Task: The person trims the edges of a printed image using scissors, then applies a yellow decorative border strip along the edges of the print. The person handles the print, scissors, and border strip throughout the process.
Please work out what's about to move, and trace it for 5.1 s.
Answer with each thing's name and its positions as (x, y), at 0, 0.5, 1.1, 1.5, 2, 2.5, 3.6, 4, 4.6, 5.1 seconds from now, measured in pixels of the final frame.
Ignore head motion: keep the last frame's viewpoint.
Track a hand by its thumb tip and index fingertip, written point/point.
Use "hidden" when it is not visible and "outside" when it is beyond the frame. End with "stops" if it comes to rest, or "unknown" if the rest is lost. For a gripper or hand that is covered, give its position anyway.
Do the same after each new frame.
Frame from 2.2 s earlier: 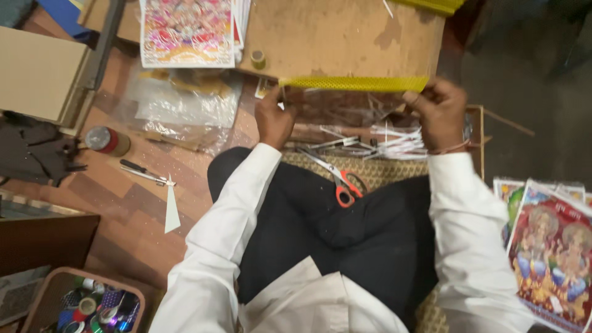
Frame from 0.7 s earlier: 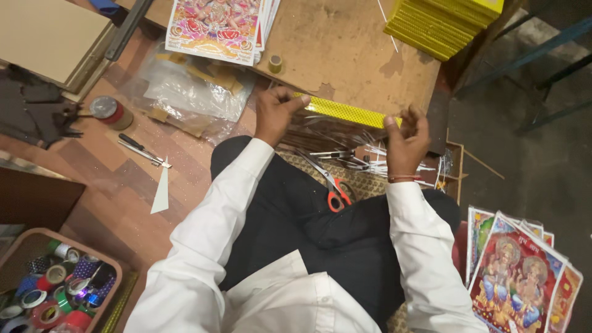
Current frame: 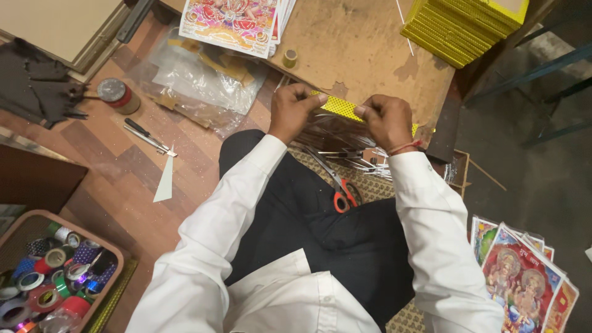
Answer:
deity picture board with yellow border: (350, 128) (351, 128) (351, 130) (352, 127) (352, 114) (350, 107) (355, 128) stops
silver and black utility knife: (342, 155) (342, 155) (342, 155) (342, 155) (331, 155) (335, 155) (371, 157) (369, 158) (372, 157) (377, 157)
left hand: (323, 98)/(315, 103) (322, 95)/(312, 104) (321, 97)/(312, 105) (321, 90)/(311, 98) (323, 70)/(314, 79) (328, 60)/(319, 70) (319, 104)/(317, 106) (319, 106)/(317, 109) (320, 108)/(314, 114) (321, 106)/(314, 113)
right hand: (358, 112)/(364, 112) (351, 124)/(356, 107) (377, 141)/(374, 121) (396, 139)/(400, 123) (346, 160)/(343, 152) (345, 157)/(343, 152) (366, 173)/(375, 150) (366, 175)/(374, 153) (371, 175)/(374, 151) (376, 173)/(380, 149)

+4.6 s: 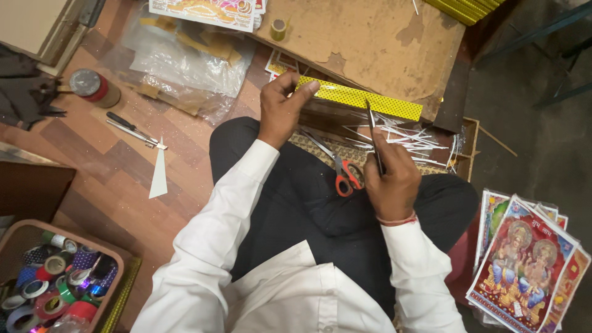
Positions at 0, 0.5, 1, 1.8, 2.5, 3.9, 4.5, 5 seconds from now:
silver and black utility knife: (375, 138) (380, 137) (379, 129) (354, 136) (352, 141) (351, 143) (386, 127) (340, 174)
left hand: (314, 84)/(309, 92) (316, 82)/(309, 91) (317, 83)/(307, 94) (316, 90)/(310, 100) (316, 92)/(313, 97) (314, 97)/(309, 106) (313, 104)/(309, 110) (316, 74)/(311, 83)
right hand: (375, 156)/(377, 130) (381, 155)/(384, 127) (384, 147)/(381, 120) (345, 157)/(365, 125) (341, 159)/(361, 128) (339, 160)/(361, 129) (363, 150)/(393, 121) (340, 167)/(345, 156)

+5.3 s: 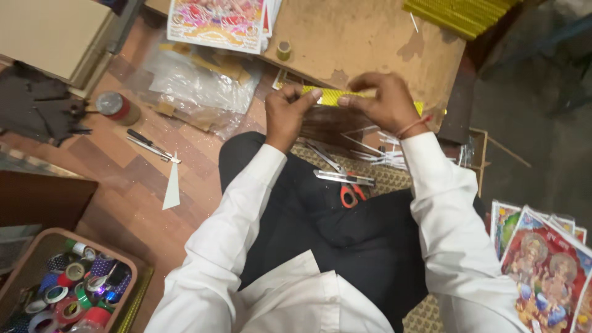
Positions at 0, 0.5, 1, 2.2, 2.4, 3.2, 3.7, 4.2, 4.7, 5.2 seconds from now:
deity picture board with yellow border: (354, 116) (350, 119) (345, 119) (359, 118) (361, 120) (361, 126) (359, 118) (357, 113) stops
left hand: (318, 92)/(313, 102) (319, 87)/(315, 99) (318, 84)/(316, 90) (356, 111)/(352, 72) (381, 104)/(367, 85) (373, 92)/(364, 86) (354, 102)/(352, 95) (326, 85)/(324, 81) (337, 87)/(311, 55) (357, 86)/(355, 77)
right hand: (345, 103)/(356, 90) (345, 95)/(351, 99) (348, 85)/(355, 83) (401, 100)/(406, 91) (403, 97)/(401, 101) (401, 109)/(410, 98) (378, 107)/(374, 95) (403, 99)/(403, 92) (409, 94)/(406, 91) (387, 109)/(390, 112)

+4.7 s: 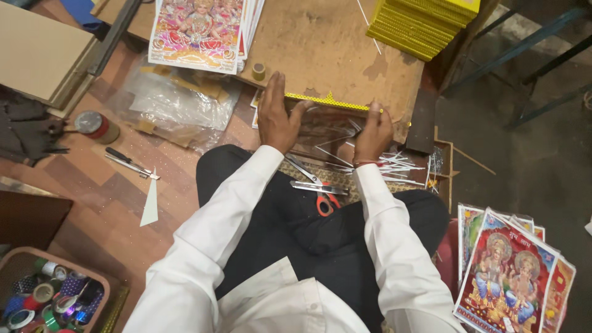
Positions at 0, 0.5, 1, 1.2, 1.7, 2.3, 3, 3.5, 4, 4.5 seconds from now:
deity picture board with yellow border: (328, 125) (325, 124) (326, 122) (324, 123) (325, 125) (324, 125) (328, 129) (327, 129) (319, 122) (351, 90)
left hand: (307, 103)/(281, 74) (325, 102)/(323, 94) (326, 108)/(330, 93) (327, 111)/(330, 96) (321, 113)/(331, 98) (321, 101)/(326, 88) (330, 106)/(324, 102) (326, 113)/(324, 105) (290, 98)/(284, 90) (314, 128)/(294, 111)
right hand: (373, 108)/(371, 107) (352, 122)/(355, 124) (305, 143)/(316, 142) (303, 145)/(314, 143) (295, 148)/(307, 141) (324, 125)/(332, 114) (333, 121)/(335, 109) (336, 113)/(334, 105) (365, 110)/(368, 108) (415, 109)/(406, 109)

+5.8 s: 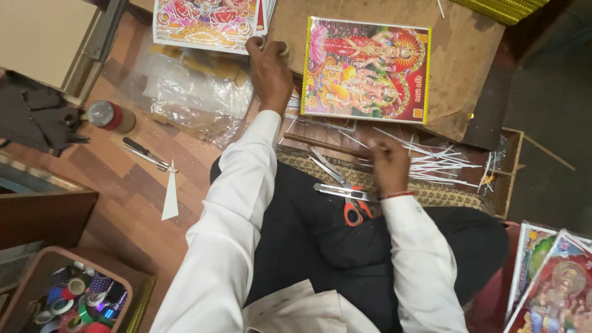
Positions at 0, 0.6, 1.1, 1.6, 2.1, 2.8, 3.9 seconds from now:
deity picture board with yellow border: (366, 70) (366, 70) (366, 70) (366, 70) (366, 70) (366, 70) (365, 85)
yellow dotted tape roll: (281, 50) (357, 137) (352, 143) (353, 142) (354, 139) (290, 130) (291, 119)
left hand: (278, 59)/(282, 46) (343, 142)/(345, 133) (349, 152)/(342, 146) (349, 150)/(354, 145) (352, 148)/(347, 144) (309, 137)/(286, 137) (305, 123)/(292, 118)
right hand: (371, 141)/(374, 139) (381, 135)/(369, 132) (366, 141)/(367, 142) (378, 137)/(364, 136) (368, 141)/(367, 141) (417, 136)/(421, 139) (421, 132)/(422, 136)

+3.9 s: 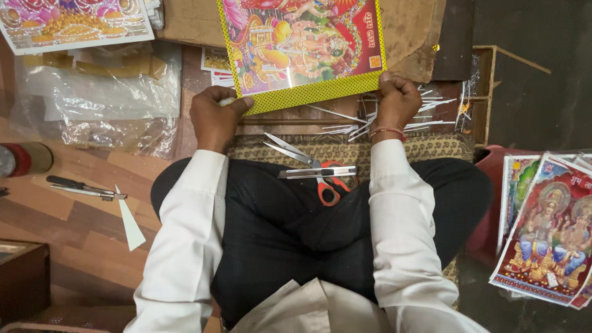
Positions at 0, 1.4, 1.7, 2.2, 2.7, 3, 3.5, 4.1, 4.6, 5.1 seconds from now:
deity picture board with yellow border: (303, 39) (295, 39) (294, 41) (294, 43) (288, 51) stops
yellow dotted tape roll: (228, 104) (237, 101) (235, 100) (238, 102) (236, 99) (239, 98) (240, 96) (254, 96) (257, 93) (262, 93)
silver and black utility knife: (317, 172) (317, 172) (317, 172) (317, 172) (317, 172) (317, 172) (317, 172) (307, 171) (361, 152) (361, 160)
left hand: (249, 101)/(234, 97) (249, 94)/(239, 88) (249, 94)/(238, 88) (248, 93)/(239, 89) (246, 94)/(242, 92) (248, 93)/(245, 89) (246, 86)/(248, 89) (264, 85)/(263, 82) (264, 83)/(262, 79) (272, 86)/(271, 84)
right hand: (384, 74)/(385, 79) (390, 68)/(395, 64) (389, 69)/(394, 64) (389, 65)/(394, 60) (286, 111)/(284, 82) (284, 134)/(301, 79) (387, 58)/(396, 43) (320, 173)/(319, 162) (369, 156)/(375, 144) (329, 185)/(331, 170)

